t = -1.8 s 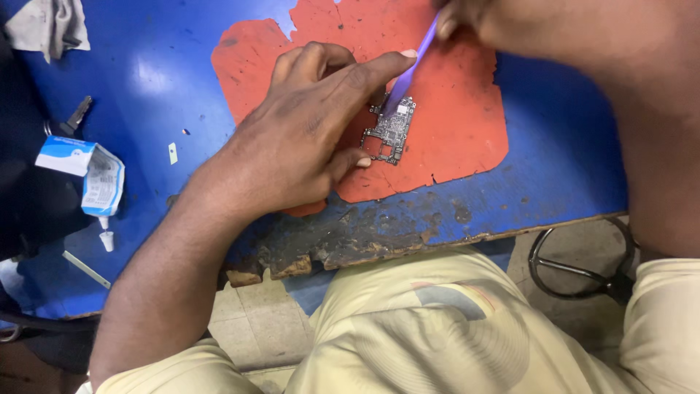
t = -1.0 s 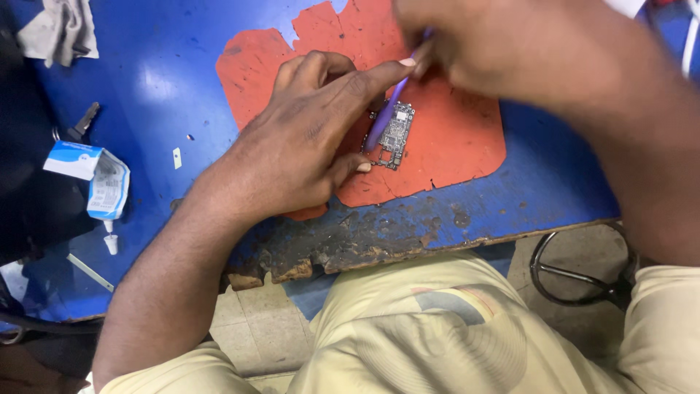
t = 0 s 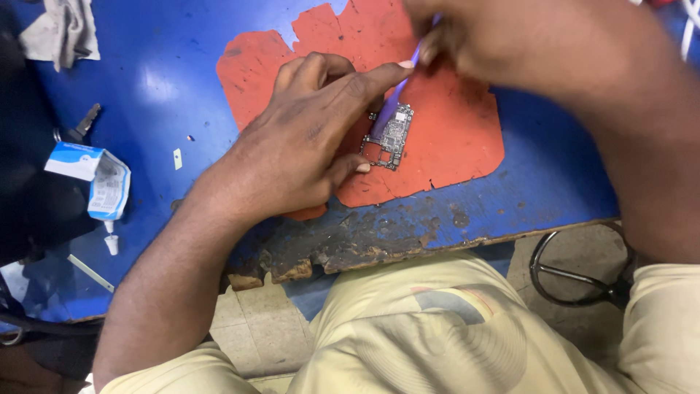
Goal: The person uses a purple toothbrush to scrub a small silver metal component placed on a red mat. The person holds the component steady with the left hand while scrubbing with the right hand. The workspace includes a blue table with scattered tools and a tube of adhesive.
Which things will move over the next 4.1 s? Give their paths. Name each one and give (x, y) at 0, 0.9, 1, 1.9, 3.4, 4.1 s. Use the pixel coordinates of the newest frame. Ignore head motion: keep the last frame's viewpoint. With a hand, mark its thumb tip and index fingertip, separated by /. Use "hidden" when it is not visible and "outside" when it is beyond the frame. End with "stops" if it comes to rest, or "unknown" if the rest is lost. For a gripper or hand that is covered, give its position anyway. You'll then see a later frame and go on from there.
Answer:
purple toothbrush: (414, 71) (414, 72) (424, 57) (417, 71) (432, 44) (416, 69)
left hand: (363, 166)/(399, 65) (358, 171)/(397, 71) (358, 171)/(397, 71) (361, 170)/(398, 69) (360, 169)/(384, 95) (356, 175)/(381, 95)

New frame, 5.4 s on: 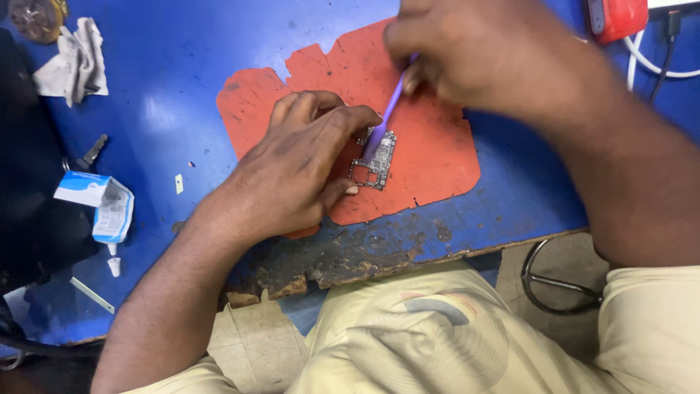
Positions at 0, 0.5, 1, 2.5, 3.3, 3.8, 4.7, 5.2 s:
purple toothbrush: (401, 84) (389, 105) (404, 89) (383, 104) (396, 88) (397, 85) (397, 89) (399, 82)
right hand: (410, 82)/(412, 65) (405, 94)/(404, 77) (409, 92)/(410, 71) (399, 88)/(395, 77) (412, 80)/(408, 68) (419, 74)/(409, 65) (413, 82)/(411, 67) (416, 74)/(410, 60)

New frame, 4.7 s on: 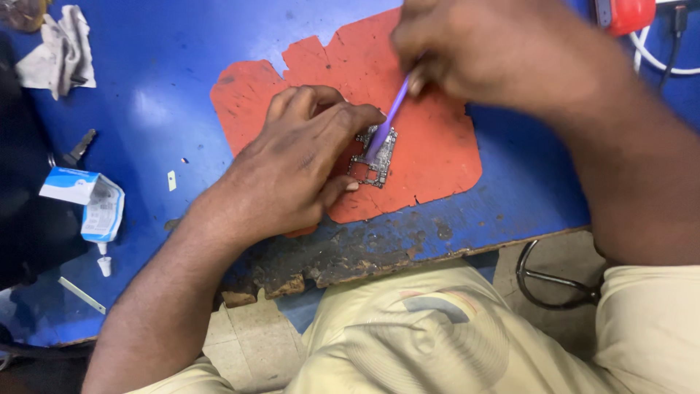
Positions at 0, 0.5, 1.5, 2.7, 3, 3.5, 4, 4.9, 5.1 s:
purple toothbrush: (402, 90) (405, 83) (408, 78) (397, 105) (394, 107) (412, 73) (393, 100) (408, 77) (391, 106)
right hand: (419, 84)/(418, 68) (422, 75)/(417, 61) (422, 71)/(421, 59) (417, 89)/(414, 79) (420, 88)/(412, 77) (423, 65)/(421, 55) (421, 84)/(413, 71) (420, 76)/(417, 63) (414, 94)/(413, 78)

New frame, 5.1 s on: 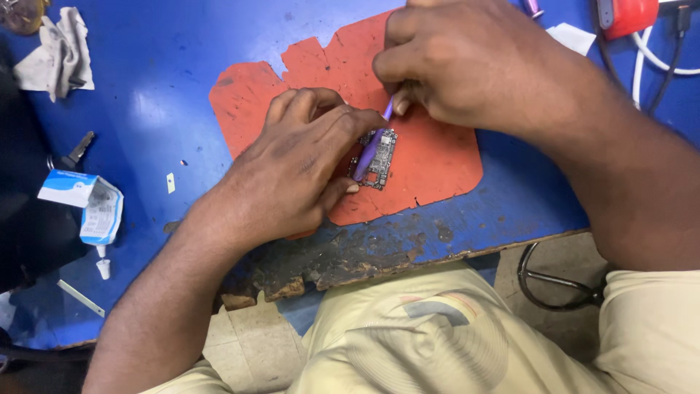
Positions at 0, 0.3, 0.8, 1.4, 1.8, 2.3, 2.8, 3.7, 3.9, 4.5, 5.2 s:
purple toothbrush: (389, 107) (392, 100) (387, 105) (388, 108) (390, 116) (411, 83) (397, 106) (407, 95) (392, 111) (408, 88) (405, 86)
right hand: (412, 95)/(412, 79) (411, 90)/(409, 74) (406, 92)/(405, 78) (419, 90)/(409, 79) (425, 98)/(415, 89) (427, 73)/(418, 62) (422, 83)/(413, 72) (430, 76)/(414, 70) (424, 92)/(413, 82) (432, 64)/(413, 67) (425, 72)/(411, 67)

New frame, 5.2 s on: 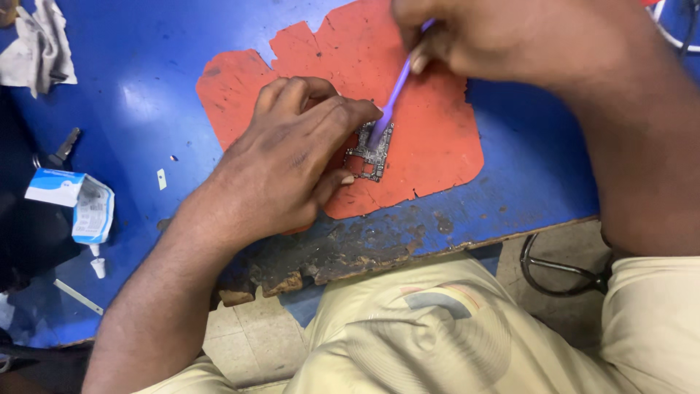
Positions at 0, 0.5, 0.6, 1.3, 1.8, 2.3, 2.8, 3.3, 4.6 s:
purple toothbrush: (404, 73) (388, 97) (385, 112) (384, 107) (400, 81) (386, 105) (395, 92) (395, 84) (405, 71)
right hand: (425, 57)/(410, 52) (420, 76)/(406, 68) (418, 84)/(404, 76) (417, 80)/(405, 74) (422, 68)/(410, 61) (417, 79)/(404, 73) (415, 81)/(407, 66) (416, 68)/(406, 57) (428, 53)/(413, 51)

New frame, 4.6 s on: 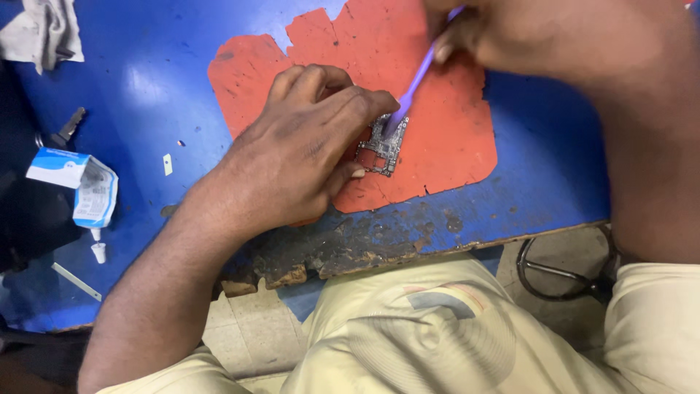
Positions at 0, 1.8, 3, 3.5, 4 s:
purple toothbrush: (424, 65) hidden (405, 115) (427, 75) (412, 110)
left hand: (358, 169)/(391, 109) (357, 168)/(394, 87) (357, 165)/(393, 96) (359, 162)/(390, 98) (364, 164)/(396, 100)

